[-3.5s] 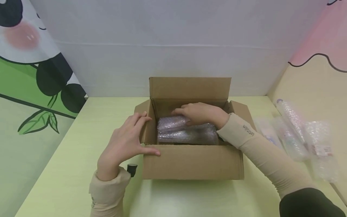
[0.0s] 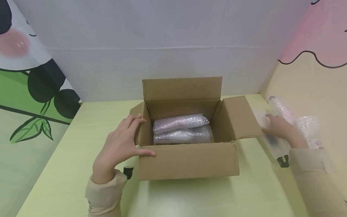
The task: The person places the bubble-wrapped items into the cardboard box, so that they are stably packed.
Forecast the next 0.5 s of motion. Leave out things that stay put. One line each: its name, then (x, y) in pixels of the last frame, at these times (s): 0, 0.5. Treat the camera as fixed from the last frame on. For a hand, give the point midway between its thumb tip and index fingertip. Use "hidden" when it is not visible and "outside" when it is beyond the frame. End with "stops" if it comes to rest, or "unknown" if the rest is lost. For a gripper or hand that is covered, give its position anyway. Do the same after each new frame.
bubble-wrapped blue and white item: (271, 136) (272, 104)
right hand: (259, 121) (264, 99)

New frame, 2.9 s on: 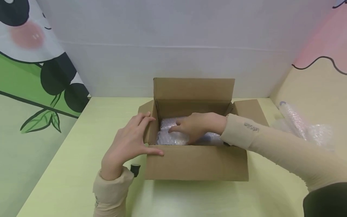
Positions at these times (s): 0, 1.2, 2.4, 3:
right hand: (173, 139) (173, 140) (175, 137) (175, 126)

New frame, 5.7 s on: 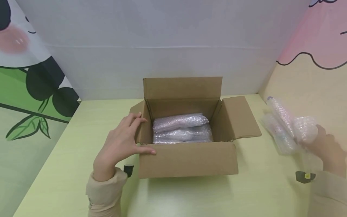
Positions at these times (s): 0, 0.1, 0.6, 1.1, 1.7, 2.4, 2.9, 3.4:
wide bubble-wrapped item with red and white label: (308, 139) (308, 139) (309, 137) (307, 129) (304, 117) (275, 92) (237, 92) (195, 94)

